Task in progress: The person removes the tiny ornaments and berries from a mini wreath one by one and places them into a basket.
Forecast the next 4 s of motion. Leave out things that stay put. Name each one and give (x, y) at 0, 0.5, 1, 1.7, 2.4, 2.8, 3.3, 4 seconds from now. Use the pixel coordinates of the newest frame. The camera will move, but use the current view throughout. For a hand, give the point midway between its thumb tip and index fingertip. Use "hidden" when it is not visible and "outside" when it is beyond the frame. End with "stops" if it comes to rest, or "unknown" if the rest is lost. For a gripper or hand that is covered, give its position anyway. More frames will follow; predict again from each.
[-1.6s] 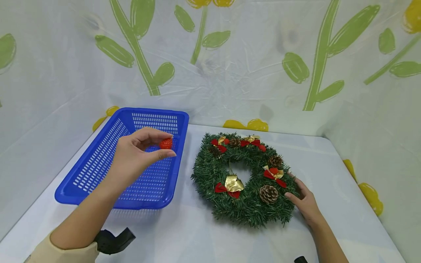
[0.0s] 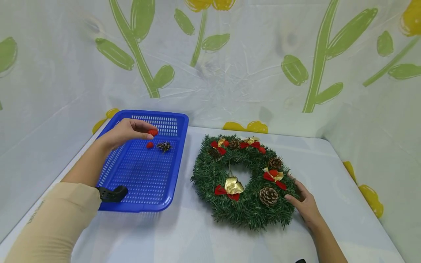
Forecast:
small red berry ornament: (153, 132) (157, 145) (163, 156) stops
left hand: (153, 134) (157, 148) (162, 158) (161, 160) (161, 150) (165, 141) (174, 132) (199, 127)

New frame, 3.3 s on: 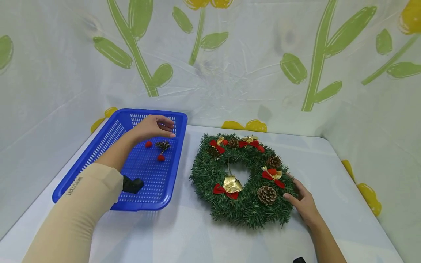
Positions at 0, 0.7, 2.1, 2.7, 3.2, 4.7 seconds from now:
small pine cone: (213, 152) (213, 152) (213, 152) (212, 152) (213, 151) (221, 135)
left hand: (172, 131) (197, 126) (217, 145) (215, 153) (216, 151) (226, 133)

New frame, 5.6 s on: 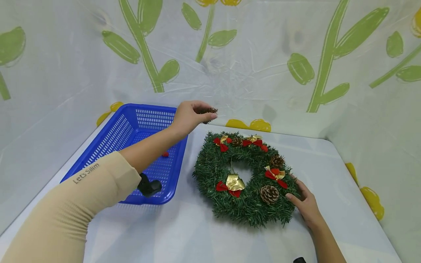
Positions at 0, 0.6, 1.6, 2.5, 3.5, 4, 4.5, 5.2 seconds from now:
small pine cone: (209, 111) (179, 113) (154, 134) (153, 145) (155, 148) stops
left hand: (214, 113) (185, 115) (158, 136) (155, 147) (162, 135) (165, 125) (173, 119) (192, 110)

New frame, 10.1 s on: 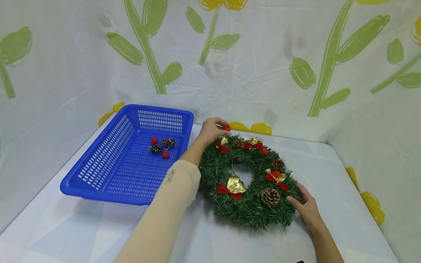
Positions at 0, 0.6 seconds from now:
small red berry ornament: (227, 129) (218, 116)
left hand: (229, 129) (220, 117)

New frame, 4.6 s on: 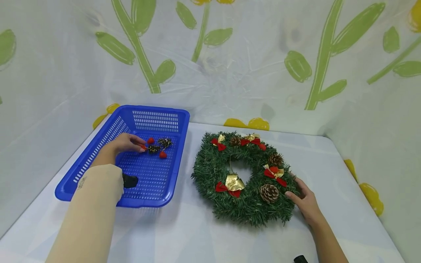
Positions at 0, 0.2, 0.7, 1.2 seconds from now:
left hand: (143, 147) (144, 139) (149, 126) (162, 122)

